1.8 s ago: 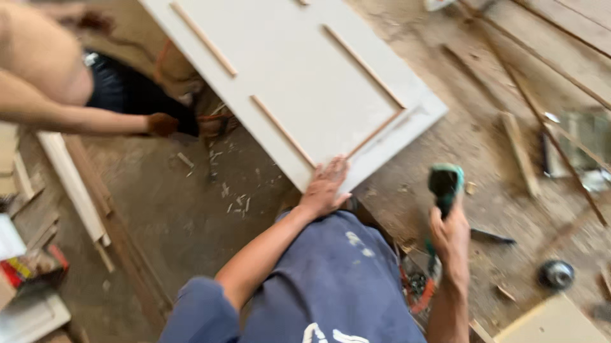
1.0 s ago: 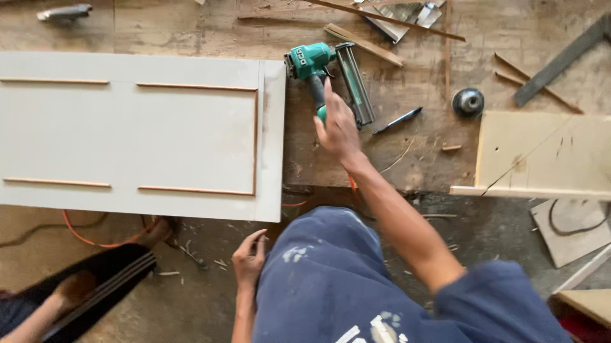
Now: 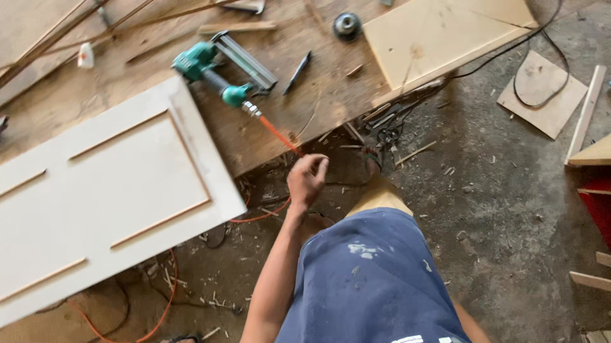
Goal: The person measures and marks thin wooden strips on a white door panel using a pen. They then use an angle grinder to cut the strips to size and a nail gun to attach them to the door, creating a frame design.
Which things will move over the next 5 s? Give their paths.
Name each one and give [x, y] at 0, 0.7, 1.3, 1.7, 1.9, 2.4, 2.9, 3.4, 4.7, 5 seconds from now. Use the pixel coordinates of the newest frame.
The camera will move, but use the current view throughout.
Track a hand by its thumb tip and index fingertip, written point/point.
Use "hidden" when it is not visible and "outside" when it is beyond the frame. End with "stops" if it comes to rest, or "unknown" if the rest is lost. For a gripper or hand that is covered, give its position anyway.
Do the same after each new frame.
black pen: [298, 72] [309, 76] [311, 66] [316, 71] [318, 74] [318, 74] [318, 74] [318, 74] [200, 168] [160, 157]
long thin wooden strip: [124, 30] [124, 30] [124, 30] [207, 57] [225, 46] [273, 117] [268, 113] [338, 229] [240, 292] [202, 296]
left hand: [326, 161]/[327, 158] [312, 82]/[306, 79] [318, 63]/[304, 58] outside outside [450, 40]/[446, 18] [397, 22]/[381, 27] [405, 100]/[398, 122] [192, 334]/[210, 342] [135, 323]/[152, 333]
right hand: [414, 257]/[415, 260] [475, 86]/[482, 79] [462, 61]/[457, 44] [461, 55]/[459, 40] [465, 40]/[463, 32] [464, 23]/[461, 24] [546, 8]/[549, 10] outside [196, 166]/[189, 156] [166, 155]/[164, 152]

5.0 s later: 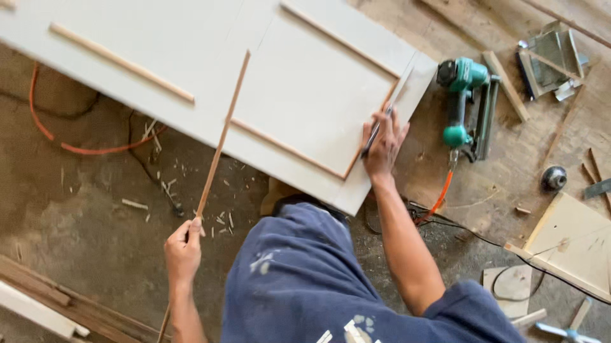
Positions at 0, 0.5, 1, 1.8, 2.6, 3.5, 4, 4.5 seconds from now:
black pen: [376, 131] [364, 94] outside [270, 1] [274, 6] [274, 6] [281, 15] outside
long thin wooden strip: [202, 205] [186, 147] [188, 146] [189, 134] [191, 134] [188, 134] [180, 146] [166, 158]
left hand: [197, 220]/[200, 241] [185, 157]/[184, 174] [195, 154]/[193, 172] [198, 145]/[194, 164] [201, 146]/[193, 164] [200, 143]/[194, 163] [200, 146]/[194, 165] [197, 147]/[187, 166]
right hand: [367, 123]/[370, 120] [356, 91]/[364, 85] [259, 8]/outside [260, 1]/outside [265, 5]/outside [266, 5]/outside [278, 9]/outside outside

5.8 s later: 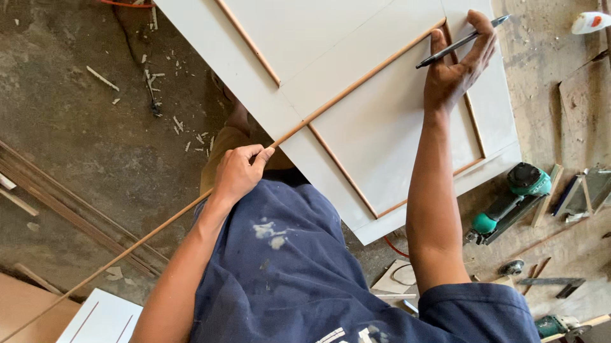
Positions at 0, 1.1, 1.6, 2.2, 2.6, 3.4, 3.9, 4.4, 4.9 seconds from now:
black pen: [462, 42] [463, 41] [460, 41] [458, 40] [460, 41] [449, 77] [334, 91] [328, 88] [327, 87]
left hand: [271, 149]/[254, 167] [271, 149]/[252, 168] [269, 148]/[254, 166] [268, 147]/[254, 166] [268, 147]/[253, 167] [273, 148]/[260, 169] [269, 151]/[267, 168] stops
right hand: [437, 31]/[469, 16] [437, 30]/[470, 16] [435, 30]/[465, 17] [435, 28]/[464, 15] [436, 27]/[465, 16] [419, 66]/[409, 80] [301, 113]/[309, 111] stops

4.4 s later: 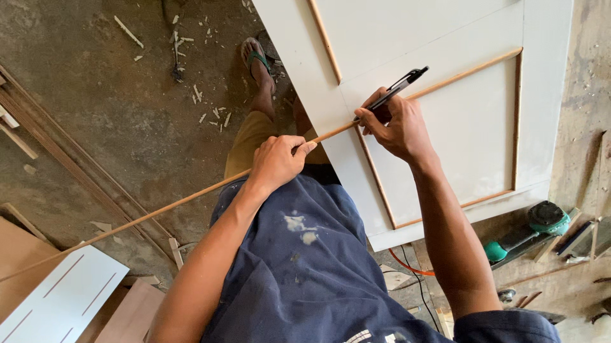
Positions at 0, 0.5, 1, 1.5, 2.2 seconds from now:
black pen: [391, 93] [391, 92] [391, 93] [391, 93] [405, 93]

